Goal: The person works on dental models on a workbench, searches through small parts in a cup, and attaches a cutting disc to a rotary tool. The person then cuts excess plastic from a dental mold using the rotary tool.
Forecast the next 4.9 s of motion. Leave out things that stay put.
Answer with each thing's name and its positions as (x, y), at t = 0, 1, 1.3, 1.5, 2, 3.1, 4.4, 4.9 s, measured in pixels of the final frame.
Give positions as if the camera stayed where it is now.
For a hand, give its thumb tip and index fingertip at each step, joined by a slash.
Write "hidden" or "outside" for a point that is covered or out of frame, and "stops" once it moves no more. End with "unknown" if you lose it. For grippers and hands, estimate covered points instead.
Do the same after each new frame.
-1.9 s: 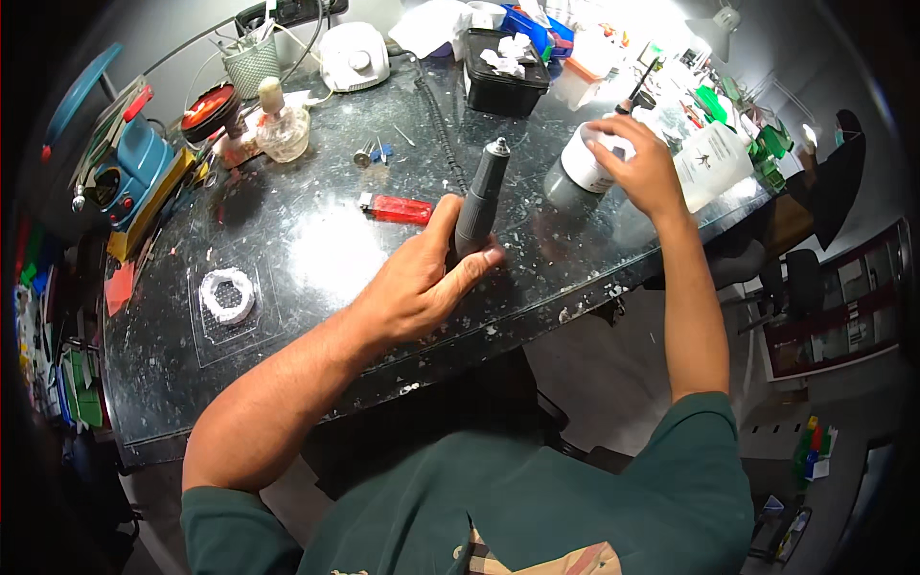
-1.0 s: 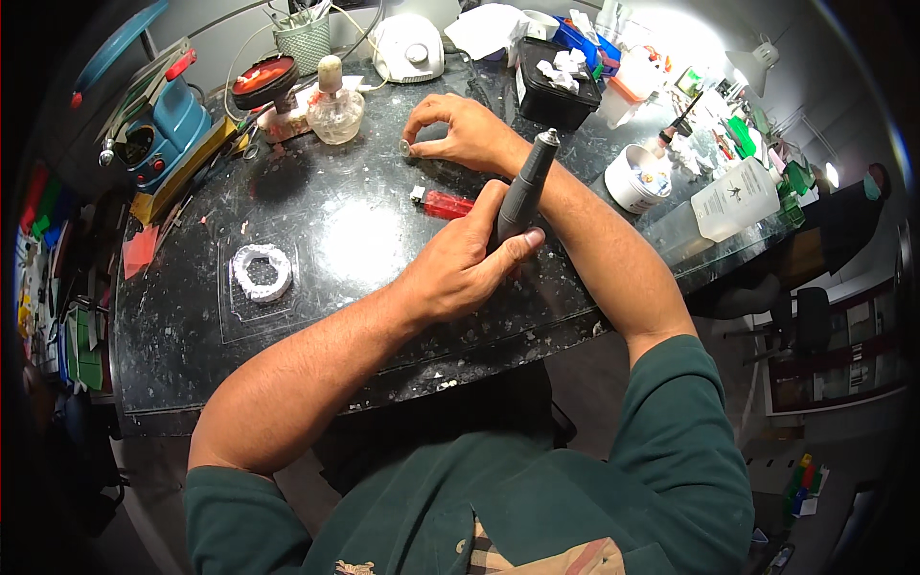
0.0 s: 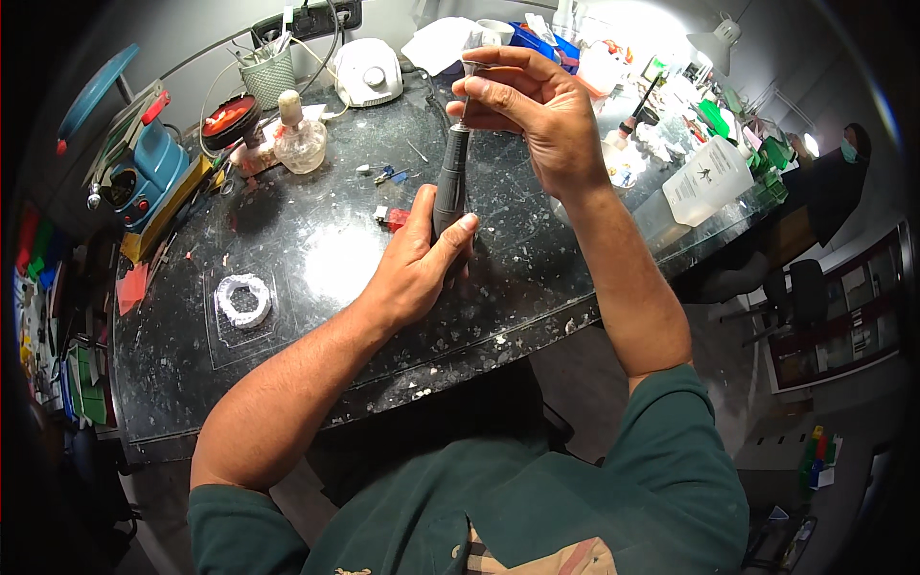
dark gray rotary tool handpiece: (451, 190) (437, 192) (471, 229) (453, 197) (462, 162) (466, 108) hidden hidden
small cutting disc on a metal shank: (473, 63) (451, 102) (521, 151) (471, 110) (446, 83) hidden hidden hidden
red lighter: (398, 218) (398, 218) (389, 225) (501, 176) (549, 203) stops
left hand: (471, 218)/(462, 216) (473, 248)/(460, 248) (484, 278)/(477, 268) (480, 240)/(471, 228) (474, 263)/(453, 224) outside (232, 395)/(258, 370) (249, 397)/(258, 373)
right hand: (480, 87)/(470, 60) (461, 142)/(444, 170) (394, 236)/(392, 214) (472, 164)/(482, 154) (425, 170)/(428, 169) (444, 112)/(455, 109) (429, 117)/(437, 102) (421, 127)/(436, 111)

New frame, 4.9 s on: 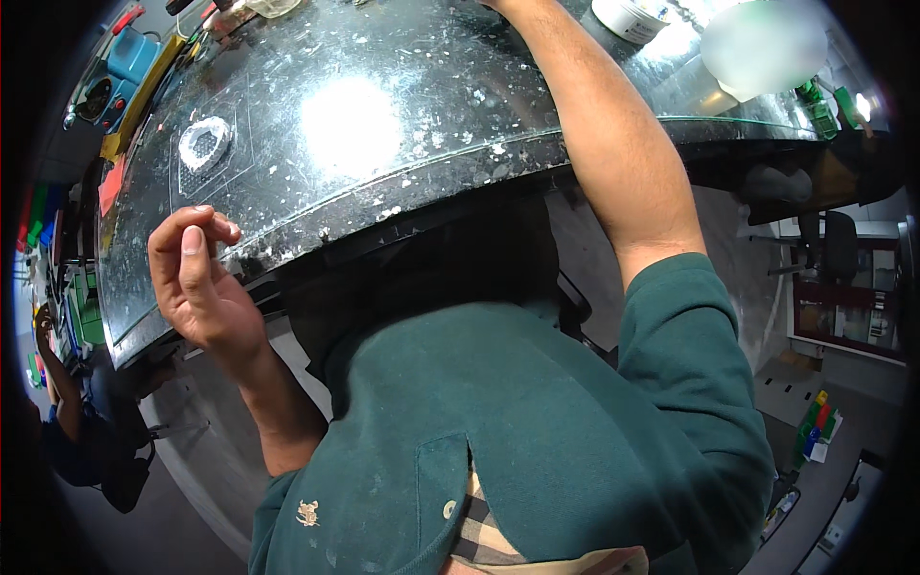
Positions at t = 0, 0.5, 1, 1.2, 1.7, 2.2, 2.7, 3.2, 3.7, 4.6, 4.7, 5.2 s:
white dental mold in clear plastic sheet: (204, 142) (204, 142) (204, 142) (204, 142) (204, 142) (204, 142) (204, 142) (210, 141) (280, 68) (241, 52) (249, 54) (272, 23)
left hand: (185, 237)/(199, 208) (213, 230)/(219, 209) (222, 229)/(231, 212) (219, 236)/(228, 217) (240, 215)/(243, 202) (253, 191)/(254, 182) (269, 196)/(271, 189) (232, 163)/(201, 115) (296, 96)/(288, 37) (215, 25)/(269, 29) (222, 29)/(274, 33) (169, 41)/(268, 11)

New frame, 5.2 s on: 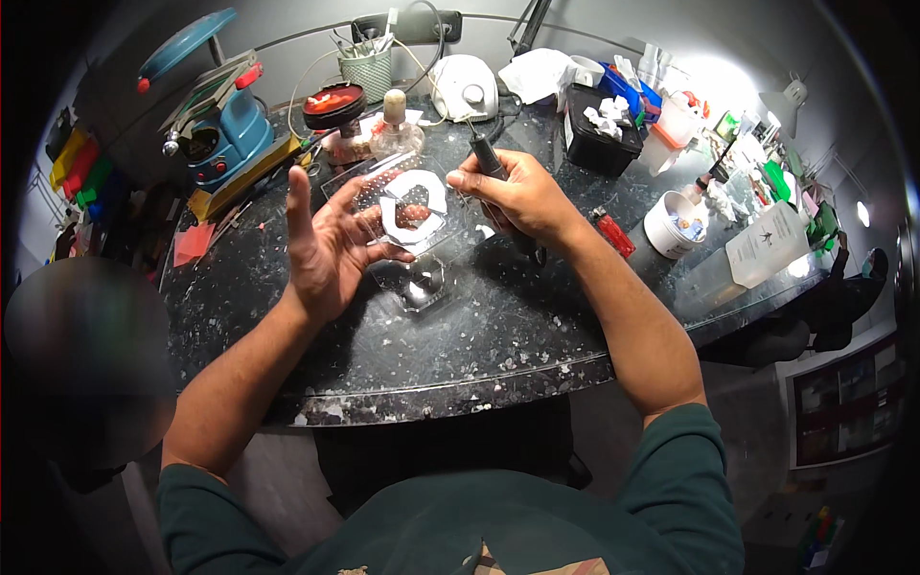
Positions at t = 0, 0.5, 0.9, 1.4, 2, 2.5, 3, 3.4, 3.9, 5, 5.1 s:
dark gray rotary tool handpiece: (497, 175) (460, 208) (463, 208) (462, 211) (461, 212) (461, 213) (460, 215) stops
small cutting disc on a metal shank: (469, 119) (411, 197) (416, 199) (416, 203) (417, 205) (416, 206) (415, 208) (416, 209) stops
white dental mold in clear plastic sheet: (413, 207) (368, 210) (369, 216) stops
left hand: (313, 167)/(400, 179) (327, 197)/(347, 174) (328, 197)/(351, 162) (328, 199)/(354, 164) (330, 201)/(355, 165) (333, 201)/(355, 168) (333, 199)/(354, 168) (335, 201)/(357, 170) stops
right hand: (454, 181)/(461, 189) (438, 278)/(461, 202) (437, 262)/(470, 208) (437, 265)/(466, 212) (437, 267)/(468, 213) (437, 267)/(467, 213) (437, 266)/(468, 216) (437, 265)/(466, 216) (437, 263)/(469, 219) (436, 260)/(463, 222) (436, 259)/(462, 222)

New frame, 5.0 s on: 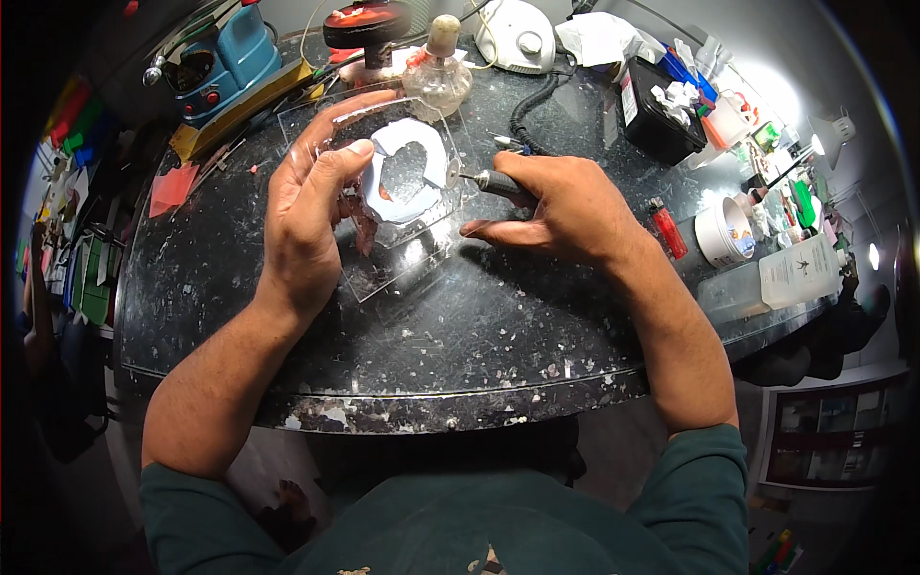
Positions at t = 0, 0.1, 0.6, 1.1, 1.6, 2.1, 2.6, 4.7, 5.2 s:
small cutting disc on a metal shank: (453, 172) (454, 173) (453, 173) (453, 173) (452, 175) (451, 177) (451, 178) (462, 151) (461, 152)
white dental mold in clear plastic sheet: (404, 171) (406, 171) (404, 170) (404, 168) (402, 164) (401, 163) (400, 164) (411, 143) (409, 142)
left hand: (357, 143)/(391, 100) (359, 150)/(392, 109) (360, 148)/(392, 106) (353, 141)/(387, 100) (354, 141)/(385, 101) (351, 138)/(382, 98) (352, 145)/(385, 103) (386, 153)/(378, 90) (388, 153)/(376, 88)

